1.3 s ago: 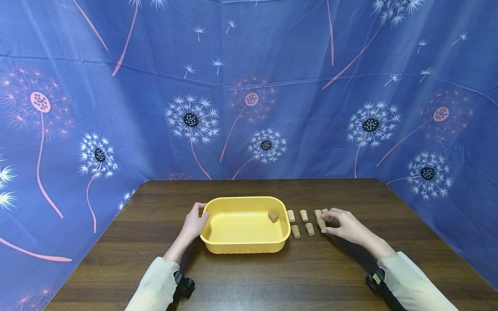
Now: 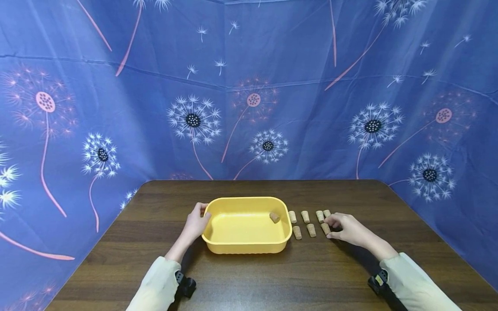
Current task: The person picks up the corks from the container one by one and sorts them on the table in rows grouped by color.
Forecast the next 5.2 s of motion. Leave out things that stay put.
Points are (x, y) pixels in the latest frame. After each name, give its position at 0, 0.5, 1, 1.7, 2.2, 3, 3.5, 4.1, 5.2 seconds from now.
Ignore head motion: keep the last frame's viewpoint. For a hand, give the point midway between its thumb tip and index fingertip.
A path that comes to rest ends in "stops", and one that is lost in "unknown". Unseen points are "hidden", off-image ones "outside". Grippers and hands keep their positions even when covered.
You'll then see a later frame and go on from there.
right hand: (332, 232) (332, 232) (331, 231) (332, 231) (334, 227) (322, 212) (303, 208) (278, 211) (269, 213)

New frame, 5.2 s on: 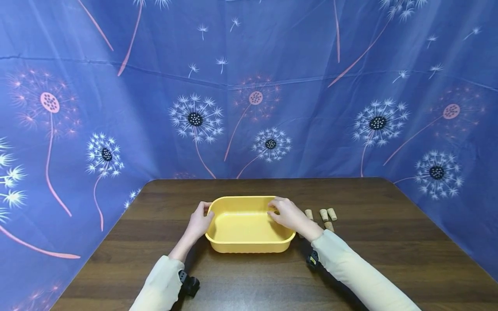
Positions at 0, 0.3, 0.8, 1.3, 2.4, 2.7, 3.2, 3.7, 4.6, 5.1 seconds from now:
right hand: (272, 212) (273, 213) (277, 215) (274, 218) (268, 224) (270, 224) (266, 231) (268, 229) (267, 223) (265, 218)

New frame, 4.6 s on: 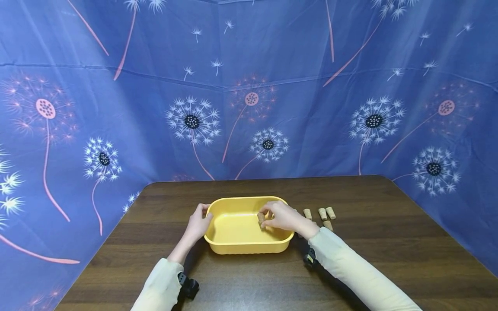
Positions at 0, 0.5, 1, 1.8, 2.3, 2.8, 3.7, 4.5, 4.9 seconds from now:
tan cork: (261, 219) (260, 216) (264, 213) (283, 205) (295, 204) (309, 207) (330, 215) (337, 221) (339, 224)
right hand: (265, 223) (264, 218) (267, 216) (288, 208) (301, 206) (315, 208) (335, 217) (343, 223) (345, 226)

